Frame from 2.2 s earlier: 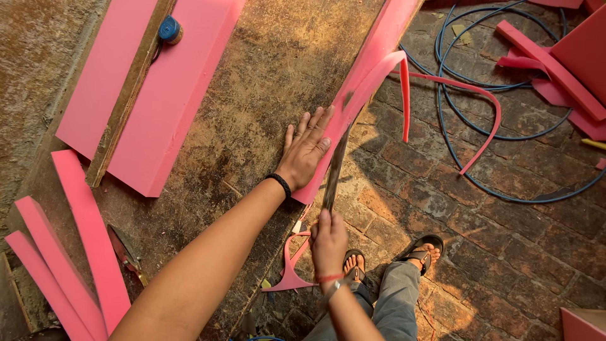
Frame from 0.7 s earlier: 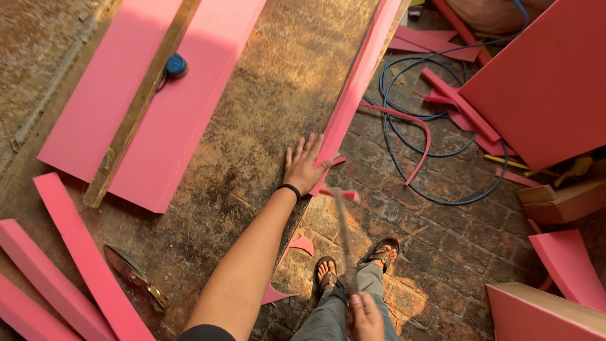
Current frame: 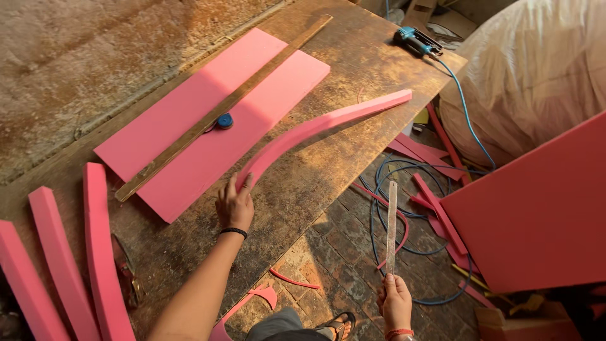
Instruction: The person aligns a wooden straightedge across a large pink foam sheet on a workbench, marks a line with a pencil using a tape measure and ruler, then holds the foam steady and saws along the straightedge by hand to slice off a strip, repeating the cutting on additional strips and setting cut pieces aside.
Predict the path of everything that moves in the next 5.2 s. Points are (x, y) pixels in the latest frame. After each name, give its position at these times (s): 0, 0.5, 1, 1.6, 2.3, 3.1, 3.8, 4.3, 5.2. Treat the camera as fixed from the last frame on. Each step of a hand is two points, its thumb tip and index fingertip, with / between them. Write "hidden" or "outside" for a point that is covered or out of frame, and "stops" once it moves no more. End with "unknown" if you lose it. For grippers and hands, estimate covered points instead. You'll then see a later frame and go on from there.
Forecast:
long metal saw blade: (392, 229) (356, 186) (326, 162) (247, 189) (231, 229) (282, 225) (352, 202) (341, 186) (378, 213)
long pink foam strip: (312, 127) (286, 120) (278, 128) stops
long pink foam strip: (101, 260) (101, 260) (101, 260) (101, 260) (97, 275) (202, 178) (309, 174) (316, 146) (302, 200)
left hand: (246, 196)/(250, 173) (239, 204)/(239, 182) (224, 242)/(214, 230) (186, 310)/(161, 311) (147, 334)/(109, 339) (218, 262)/(194, 239) (279, 228)/(263, 205) (265, 223)/(253, 197) (279, 242)/(268, 214)
right hand: (391, 274)/(384, 282) (365, 224)/(360, 233) (347, 193)/(346, 202) (280, 209)/(285, 213) (258, 256)/(262, 261) (300, 262)/(302, 266) (365, 233)/(366, 240) (351, 221)/(353, 227) (372, 259)/(367, 259)

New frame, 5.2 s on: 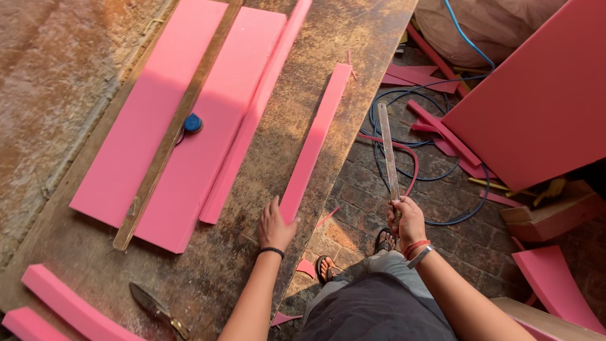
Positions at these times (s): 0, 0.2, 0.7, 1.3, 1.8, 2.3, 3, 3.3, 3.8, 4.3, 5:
long metal saw blade: (388, 153) (403, 151) (398, 116) (393, 89) (377, 86) (371, 99) (355, 128) (356, 113) (356, 101) (337, 168) (345, 156)
long pink foam strip: (305, 169) (307, 157) (341, 125) (349, 125) (347, 123) (345, 125) (343, 128) (341, 130) (338, 139) (332, 150) (338, 150)
left hand: (297, 218)/(275, 195) (320, 172)/(305, 148) (341, 133)/(332, 108) (378, 81)/(370, 57) (375, 68)/(375, 49) (378, 65)/(374, 48) (382, 58)/(369, 41) (353, 107)/(354, 89) (358, 104)/(353, 86) (361, 96)/(354, 81) (352, 121)/(348, 102)
right hand: (397, 202)/(391, 204) (406, 196)/(400, 197) (397, 157)/(392, 157) (387, 128)/(380, 129) (367, 120)/(362, 123) (364, 123)/(360, 127) (347, 156)/(342, 159) (353, 144)/(349, 147) (349, 152)/(344, 156) (332, 193)/(330, 197) (339, 185)/(336, 190)

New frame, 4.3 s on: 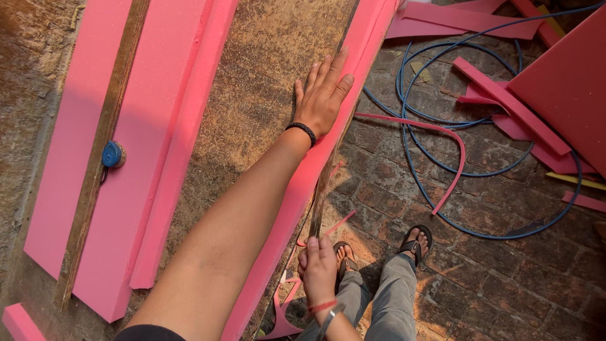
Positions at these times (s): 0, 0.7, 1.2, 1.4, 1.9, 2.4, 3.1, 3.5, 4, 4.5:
long metal saw blade: (323, 188) (332, 173) (325, 175) (318, 197) (324, 153) (298, 210) (300, 248) (291, 272) (286, 292) (280, 286)
long pink foam strip: (311, 166) (314, 170) (311, 173) (308, 179) (307, 169) (298, 185) (284, 211) (295, 203) (294, 210) (292, 198)
left hand: (350, 78)/(342, 50) (336, 123)/(330, 89) (343, 121)/(328, 85) (345, 114)/(331, 79) (300, 202)/(295, 169) (303, 190)/(293, 154) (277, 249)/(273, 210) (277, 256)/(275, 226) (284, 255)/(277, 219) (283, 249)/(278, 213)
right hand: (314, 226)/(312, 232) (323, 217)/(318, 225) (316, 227)/(311, 236) (310, 243)/(306, 249) (314, 226)/(308, 233) (289, 268)/(287, 279) (292, 313)/(287, 318) (284, 320)/(280, 327) outside outside

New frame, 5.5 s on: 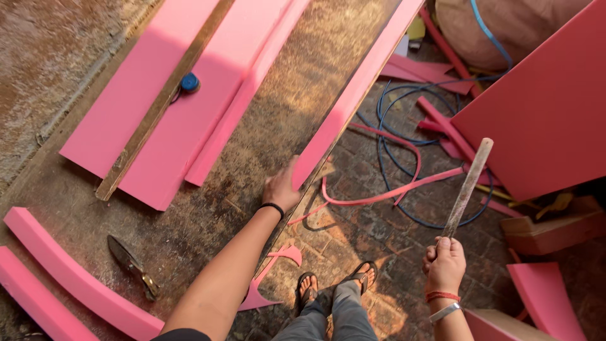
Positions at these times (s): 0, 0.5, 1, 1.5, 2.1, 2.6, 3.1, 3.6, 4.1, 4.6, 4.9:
long metal saw blade: (468, 189) (355, 99) (401, 46) (406, 60) (409, 70) (421, 77) (394, 62) (389, 63) (387, 55) (381, 56) (374, 61)
long pink foam strip: (348, 102) (351, 129) (377, 68) (372, 62) (319, 146) (345, 106) (350, 105) (351, 103) (350, 104) (346, 109) (345, 110)
left hand: (294, 191)/(294, 156) (312, 144)/(337, 122) (291, 71)/(272, 20) (320, 155)/(306, 124) (307, 182)/(293, 162) (369, 85)/(356, 64) (387, 49)/(387, 32) (385, 49)/(383, 34) (384, 48)/(381, 33) (382, 42)/(377, 31) (384, 42)/(376, 38)
right hand: (444, 239)/(437, 241) (366, 163)/(381, 139) (369, 105)/(380, 103) (384, 31)/(384, 63) (393, 97)/(397, 102) (409, 116)/(405, 113) (392, 100)/(383, 102) (382, 91)/(373, 95) (377, 94)/(369, 99) (372, 98)/(365, 106) (365, 113)/(358, 121)

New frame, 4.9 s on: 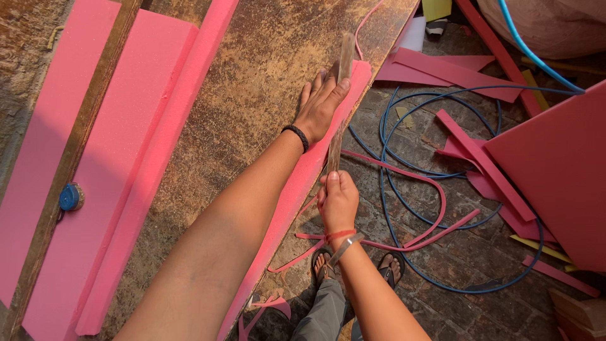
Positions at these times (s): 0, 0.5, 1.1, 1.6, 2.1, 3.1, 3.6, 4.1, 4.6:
long metal saw blade: (340, 106) (325, 167) (338, 128) (322, 160) (320, 175) (312, 183) (316, 177) (297, 196) (268, 273)
long pink foam strip: (295, 191) (288, 197) (295, 193) (295, 194) (296, 184) (294, 205) (280, 220) stops
left hand: (348, 83)/(342, 65) (310, 166)/(309, 131) (326, 141)/(324, 107) (325, 135)/(319, 104) (302, 188)/(303, 154) (315, 160)/(313, 127) (277, 241)/(278, 204) (277, 224)/(278, 192) (277, 215)/(279, 182)
right hand: (329, 190)/(319, 202) (321, 228)/(312, 237) (326, 196)/(316, 206) (308, 224)/(299, 233) (315, 223)/(305, 229) (297, 249)/(288, 258) (305, 238)/(294, 246) (281, 265)/(275, 274) (258, 316)/(250, 324)

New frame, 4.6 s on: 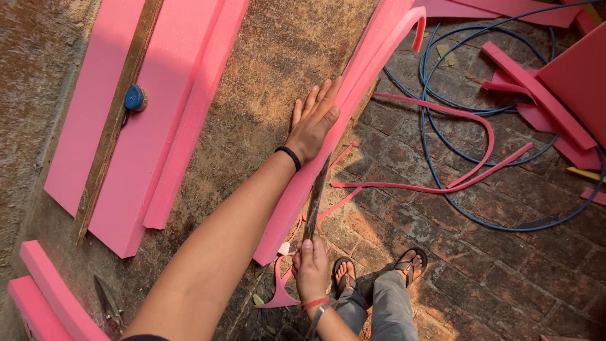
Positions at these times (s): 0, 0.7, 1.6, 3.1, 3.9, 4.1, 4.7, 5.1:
long metal saw blade: (320, 185) (322, 187) (316, 199) (462, 167) (213, 156) (182, 199) (202, 215) (359, 198)
long pink foam strip: (339, 106) (346, 93) (345, 98) outside (209, 63) stops
long pink foam strip: (62, 296) (62, 296) (62, 296) (62, 296) (62, 296) (118, 317) (82, 218) (260, 143)
left hand: (336, 106)/(336, 78) (318, 153)/(315, 122) (312, 163)/(307, 129) (262, 142)/(251, 100) (156, 271)/(118, 273) (159, 315)/(118, 332) (124, 282)/(97, 257) (250, 224)/(233, 194)
right hand: (311, 225)/(304, 233) (315, 220)/(308, 230) (305, 258)/(298, 266) (457, 249)/(439, 257) (268, 199)/(267, 214) (233, 231)/(236, 245) (253, 263)/(253, 277) (389, 277)/(377, 290)

